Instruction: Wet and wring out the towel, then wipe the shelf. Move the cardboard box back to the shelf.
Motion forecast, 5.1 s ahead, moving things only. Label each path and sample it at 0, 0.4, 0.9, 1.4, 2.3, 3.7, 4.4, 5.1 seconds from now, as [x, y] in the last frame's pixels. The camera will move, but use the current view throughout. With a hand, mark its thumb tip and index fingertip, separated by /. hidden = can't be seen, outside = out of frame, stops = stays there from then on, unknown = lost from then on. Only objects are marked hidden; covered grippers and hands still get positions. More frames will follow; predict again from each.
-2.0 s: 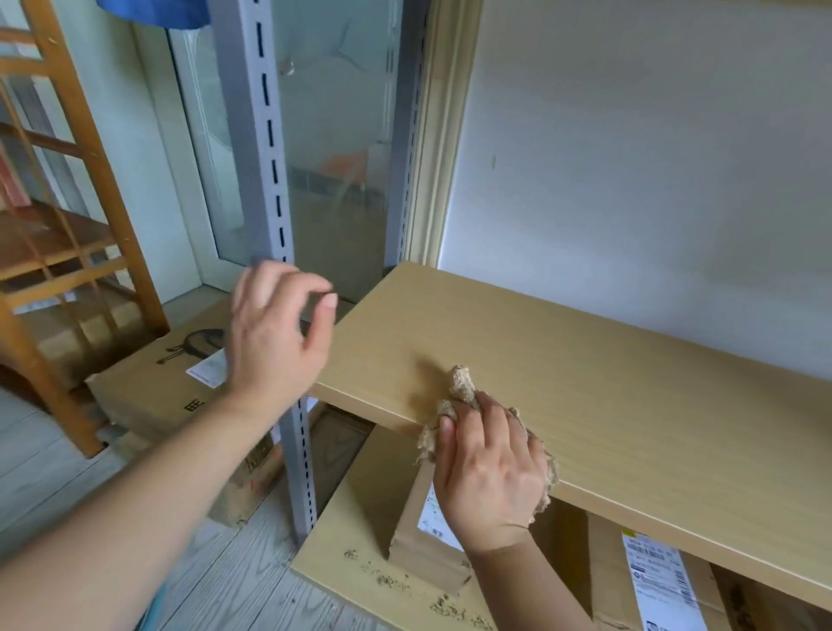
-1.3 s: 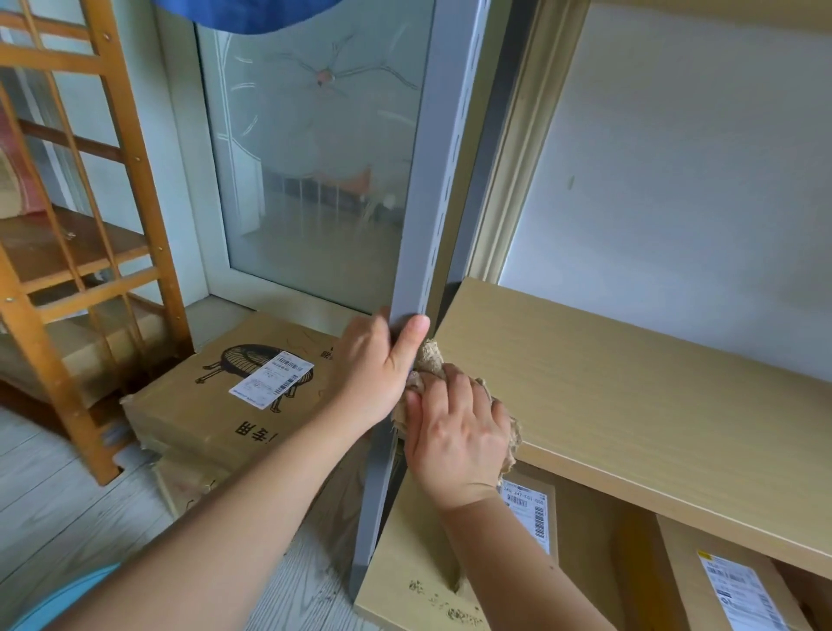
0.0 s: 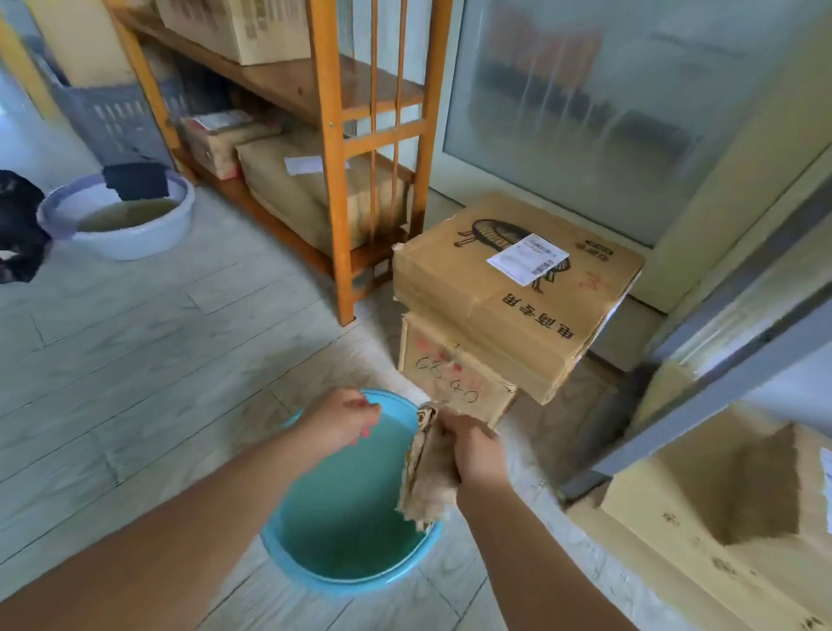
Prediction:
beige towel: [426, 468] [370, 486] stops
flat cardboard box with heater drawing: [517, 280] [517, 280] [517, 280] [517, 280] [517, 280] [527, 186] outside hidden
left hand: [378, 409]/[375, 422] [334, 419]/[329, 438] [329, 411]/[328, 429] [392, 232]/[398, 255] [475, 178]/[443, 212] [453, 150]/[404, 161] outside unknown
right hand: [437, 419]/[434, 427] [373, 429]/[374, 429] [393, 425]/[381, 431] [486, 261]/[471, 266] [577, 278]/[601, 293] [590, 223]/[620, 258] unknown

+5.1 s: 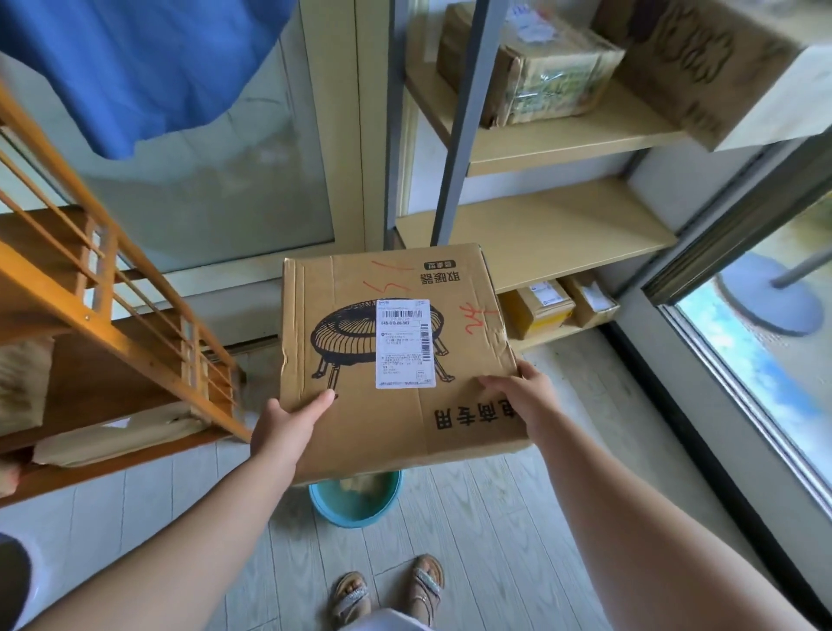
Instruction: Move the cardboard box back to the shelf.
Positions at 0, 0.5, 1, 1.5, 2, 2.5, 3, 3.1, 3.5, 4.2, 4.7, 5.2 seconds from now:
flat cardboard box with heater drawing: [394, 354] [498, 343] [554, 293] [543, 264] [510, 239] [495, 231] [488, 223] stops
left hand: [328, 384]/[284, 399] [444, 364]/[392, 374] [524, 312]/[469, 329] [522, 275]/[480, 295] [498, 249]/[462, 269] [485, 237]/[457, 256] [477, 227]/[450, 246] [477, 227]/[451, 246] [500, 222]/[460, 222] [426, 315]/[403, 315] [322, 344]/[299, 341] [301, 334]/[279, 341]
right hand: [478, 380]/[493, 363] [589, 371]/[599, 354] [638, 306]/[640, 295] [615, 268]/[618, 258] [571, 242]/[571, 238] [551, 228]/[551, 228] [542, 221]/[543, 223] [542, 219]/[544, 220] [550, 218]/[557, 202] [487, 293]/[483, 280] [385, 322]/[391, 316] [358, 314]/[369, 309]

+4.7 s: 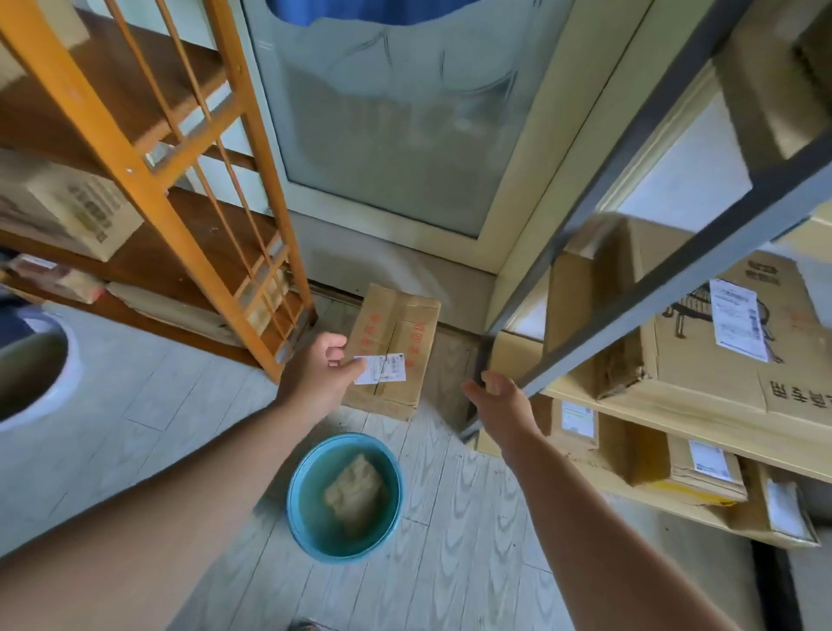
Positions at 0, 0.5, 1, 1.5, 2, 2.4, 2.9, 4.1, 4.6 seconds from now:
cardboard box with red lettering: [391, 350] [391, 350] [391, 350] [392, 342] [391, 336] [399, 306] [392, 294] outside outside
left hand: [367, 358]/[347, 335] [366, 323]/[342, 314] [360, 349]/[338, 338] [364, 362]/[349, 354] [366, 357]/[352, 348] [369, 330]/[351, 319] [348, 319]/[324, 305] outside/[454, 581] outside
right hand: [467, 379]/[479, 372] [445, 338]/[462, 338] [413, 361]/[434, 365] [398, 360]/[432, 371] [395, 367]/[413, 366] [406, 349]/[426, 340] [403, 353]/[434, 337] outside outside

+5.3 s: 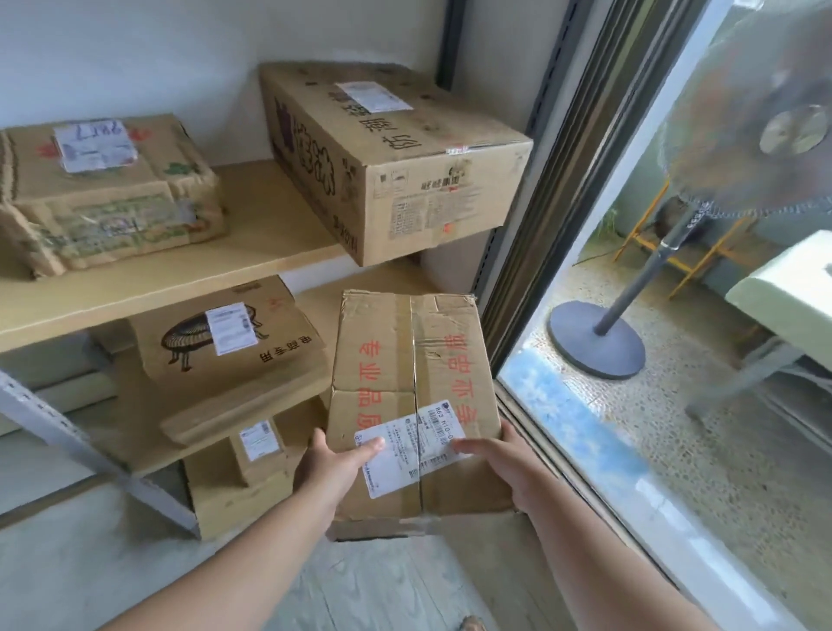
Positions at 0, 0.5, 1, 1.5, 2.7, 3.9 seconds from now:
cardboard box with red lettering: [416, 406] [427, 379] [406, 338] [385, 319] [380, 302] [404, 312]
left hand: [380, 433]/[312, 423] [435, 382]/[384, 398] [412, 341]/[366, 355] [394, 320]/[370, 332] [376, 290]/[346, 306] [283, 438]/[258, 454]
right hand: [448, 449]/[472, 424] [485, 384]/[489, 366] [451, 340]/[455, 327] [432, 312]/[434, 305] [425, 278]/[435, 272] [334, 415]/[339, 419]

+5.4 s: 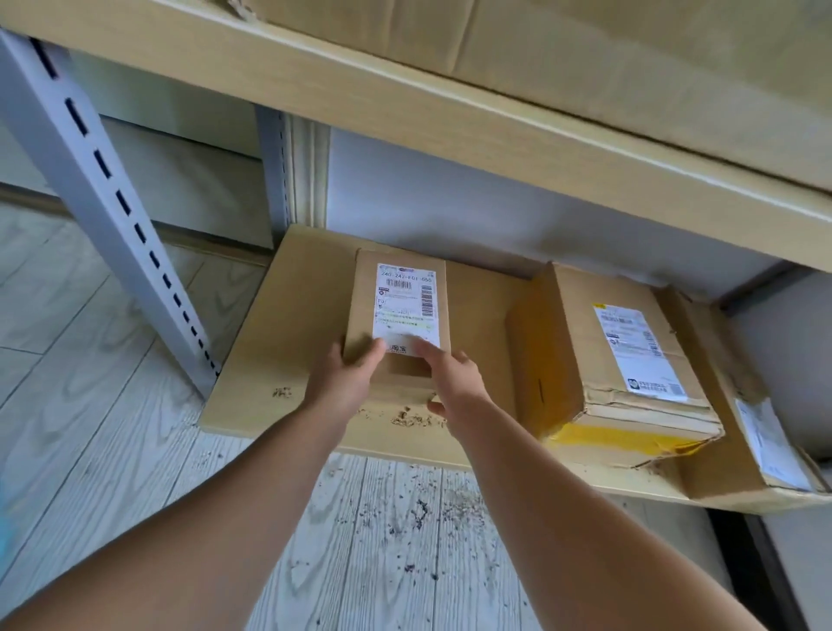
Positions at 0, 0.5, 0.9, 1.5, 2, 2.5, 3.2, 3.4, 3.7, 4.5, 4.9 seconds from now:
small cardboard box with white label: [399, 316] [355, 375] outside outside outside outside [13, 309] stops
left hand: [383, 334]/[362, 334] [321, 401]/[291, 406] unknown
right hand: [412, 338]/[422, 350] [371, 436]/[391, 440] outside outside outside outside/[16, 299] outside/[71, 289] outside/[18, 219] outside unknown

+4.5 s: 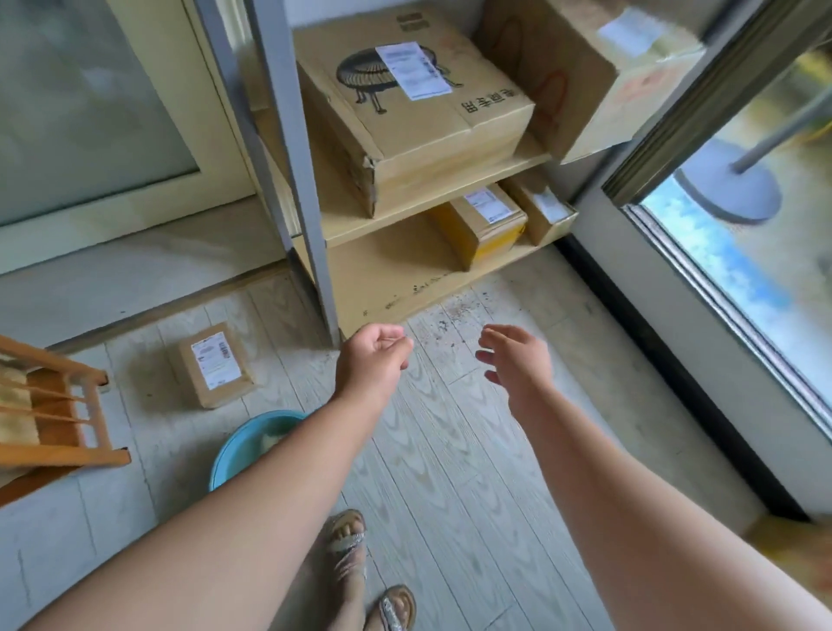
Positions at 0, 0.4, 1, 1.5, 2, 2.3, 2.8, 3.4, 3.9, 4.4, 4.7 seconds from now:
cardboard box with yellow tape: [481, 219] [481, 219] [481, 219] [481, 219] [476, 219] [475, 216] [502, 224] [510, 282] [419, 371] [286, 365] [225, 330]
left hand: [408, 337]/[406, 332] [498, 275]/[494, 271] [565, 231]/[554, 234] [509, 224]/[498, 232] [477, 214]/[450, 231] [482, 220]/[461, 240] [508, 221]/[490, 230] [535, 295]/[524, 301] [444, 401]/[426, 411] [273, 402]/[267, 411] [186, 347]/[185, 371]
right hand: [485, 333]/[480, 325] [553, 284]/[547, 280] [604, 236]/[597, 237] [556, 222]/[557, 221] [513, 205]/[517, 207] [501, 217]/[501, 222] [530, 218]/[529, 215] [558, 270]/[548, 267] [475, 355]/[462, 346] [332, 352]/[326, 342] [257, 317]/[260, 312]

